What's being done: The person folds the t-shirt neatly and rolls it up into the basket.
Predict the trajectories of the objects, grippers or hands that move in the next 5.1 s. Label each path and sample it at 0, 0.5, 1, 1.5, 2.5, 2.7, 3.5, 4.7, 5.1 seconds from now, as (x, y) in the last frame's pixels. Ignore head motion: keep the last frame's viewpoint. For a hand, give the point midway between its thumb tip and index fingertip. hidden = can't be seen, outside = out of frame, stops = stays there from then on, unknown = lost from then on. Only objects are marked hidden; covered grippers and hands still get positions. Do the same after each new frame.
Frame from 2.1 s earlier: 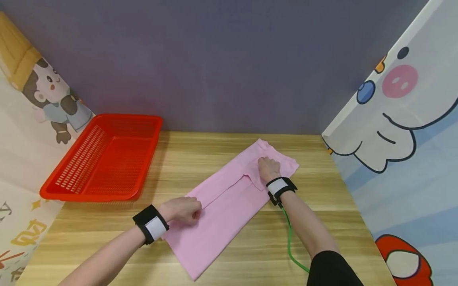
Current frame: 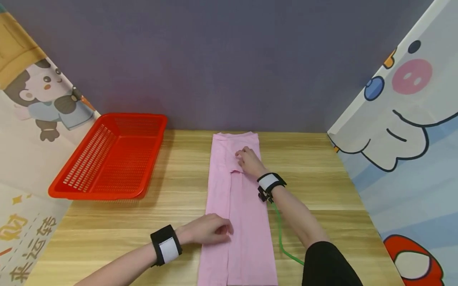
left hand: (231, 240) (219, 251) (210, 281) outside (214, 278) (216, 274) (229, 275) (227, 265) (227, 264)
right hand: (240, 159) (251, 198) (261, 247) (262, 281) (264, 273) (264, 271) (263, 266) (258, 268) (255, 264)

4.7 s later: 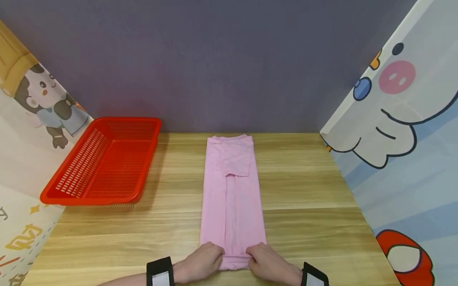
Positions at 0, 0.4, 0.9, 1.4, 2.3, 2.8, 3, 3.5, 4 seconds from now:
right hand: (254, 266) (251, 263) (247, 259) (245, 266) (246, 264) (247, 257) (245, 260) (245, 268) (248, 261)

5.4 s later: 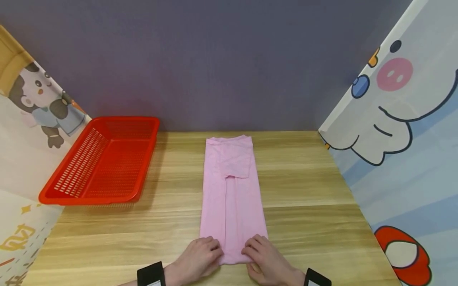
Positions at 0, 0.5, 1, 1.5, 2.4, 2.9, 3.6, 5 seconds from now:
left hand: (221, 262) (220, 260) (225, 254) (223, 254) (220, 251) (225, 258) (223, 249) (221, 254)
right hand: (247, 262) (250, 259) (248, 255) (248, 256) (247, 255) (247, 254) (245, 254) (248, 248)

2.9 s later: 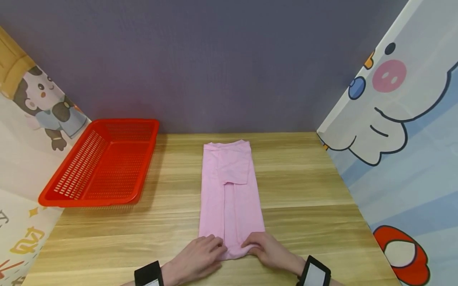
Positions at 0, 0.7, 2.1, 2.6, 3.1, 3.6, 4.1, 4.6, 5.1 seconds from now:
left hand: (224, 259) (223, 250) (220, 254) (218, 252) (222, 255) (220, 246) (222, 244) stops
right hand: (247, 254) (244, 254) (247, 249) (243, 252) (244, 244) (245, 247) (244, 242) (243, 240) (242, 239)

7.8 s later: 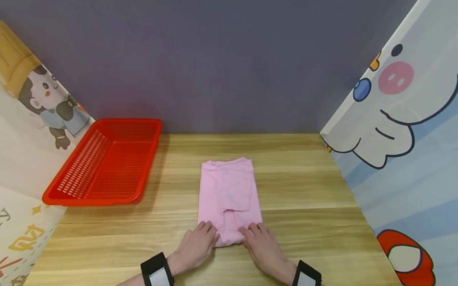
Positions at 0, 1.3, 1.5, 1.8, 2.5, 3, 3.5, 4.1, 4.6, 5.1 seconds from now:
pink t-shirt: (229, 203) (229, 199) (229, 198) (229, 198) (229, 197) (229, 196) (229, 196) (229, 192) stops
left hand: (216, 239) (220, 234) (220, 231) (219, 228) (218, 224) (216, 221) (218, 217) (219, 215) (219, 213) (219, 210)
right hand: (243, 238) (244, 228) (244, 227) (242, 229) (242, 223) (242, 225) (246, 223) (245, 219) (246, 216) (246, 211)

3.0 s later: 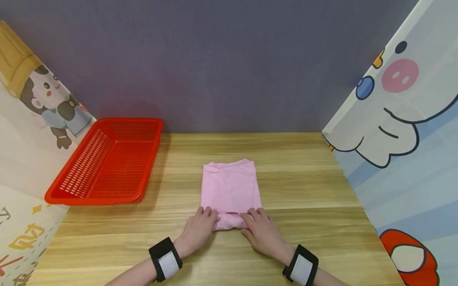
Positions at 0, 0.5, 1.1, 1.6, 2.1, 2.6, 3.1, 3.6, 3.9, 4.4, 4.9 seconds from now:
pink t-shirt: (230, 195) (231, 195) (230, 191) (230, 191) (231, 189) (230, 188) (230, 185) (230, 183) (229, 182) stops
left hand: (217, 220) (220, 216) (221, 214) (220, 212) (221, 210) (220, 206) (219, 205) (221, 201) (222, 198) (221, 192) (221, 191)
right hand: (243, 224) (247, 222) (246, 218) (247, 215) (247, 210) (244, 207) (245, 203) (243, 199) (243, 197) (242, 194) (242, 190)

